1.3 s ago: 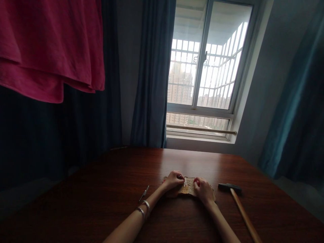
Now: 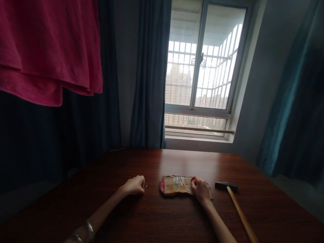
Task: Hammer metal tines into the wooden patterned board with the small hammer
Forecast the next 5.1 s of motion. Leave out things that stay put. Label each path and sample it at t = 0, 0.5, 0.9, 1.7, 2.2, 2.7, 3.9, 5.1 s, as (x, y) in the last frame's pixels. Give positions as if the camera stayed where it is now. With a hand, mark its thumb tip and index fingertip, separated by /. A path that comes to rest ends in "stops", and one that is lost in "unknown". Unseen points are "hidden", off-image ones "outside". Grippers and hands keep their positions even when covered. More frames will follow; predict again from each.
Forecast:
thin metal tine: (146, 187) (147, 188) (148, 186) (181, 172) (182, 179) (192, 174) (184, 178) (184, 178)
left hand: (142, 192)/(143, 189) (142, 192)/(141, 193) (144, 188)/(143, 189) (180, 174)/(179, 177) (183, 182)/(182, 185) (177, 165)/(178, 169) (183, 176)/(183, 173) (184, 178)/(184, 178)
right hand: (195, 182)/(193, 182) (195, 182)/(193, 182) (194, 182)/(193, 182) (189, 178)/(185, 175) (187, 182)/(184, 180) (190, 175)/(188, 176) (186, 179)/(183, 180) (187, 183)/(184, 179)

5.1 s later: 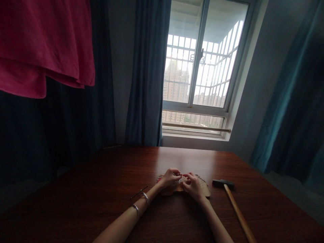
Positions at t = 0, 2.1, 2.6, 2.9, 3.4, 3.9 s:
small wooden-handled hammer: (233, 202) hidden hidden (196, 189) stops

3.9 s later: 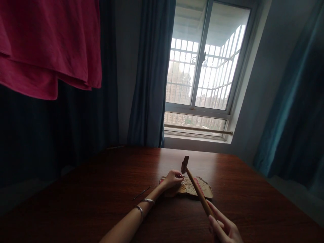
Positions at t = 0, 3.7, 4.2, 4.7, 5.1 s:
small wooden-handled hammer: (198, 190) hidden hidden hidden (237, 206)

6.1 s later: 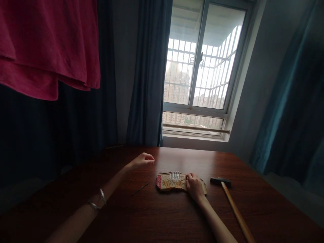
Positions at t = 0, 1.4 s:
left hand: (155, 161)/(155, 162) (140, 187)/(141, 188)

